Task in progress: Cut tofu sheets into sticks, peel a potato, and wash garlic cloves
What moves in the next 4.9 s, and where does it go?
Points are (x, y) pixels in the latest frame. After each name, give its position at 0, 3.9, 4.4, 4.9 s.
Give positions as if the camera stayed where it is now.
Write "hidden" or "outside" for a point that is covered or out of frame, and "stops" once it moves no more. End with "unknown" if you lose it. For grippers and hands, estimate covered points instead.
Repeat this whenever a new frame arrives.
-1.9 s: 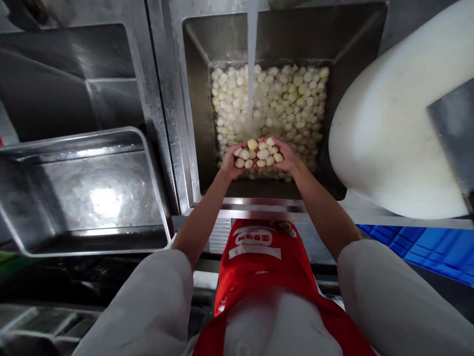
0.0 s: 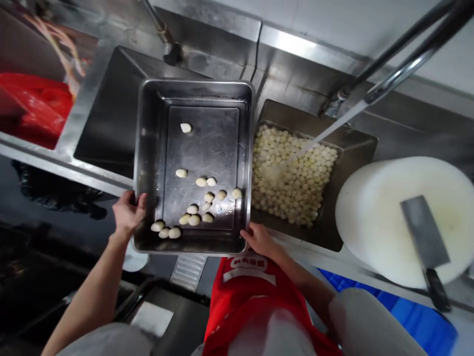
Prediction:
rectangular steel tray: (195, 166) (215, 149) stops

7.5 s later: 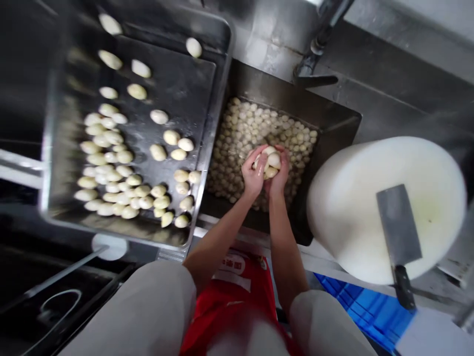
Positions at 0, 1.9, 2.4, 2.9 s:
handful of peeled garlic cloves: hidden hidden (250, 197) (267, 178)

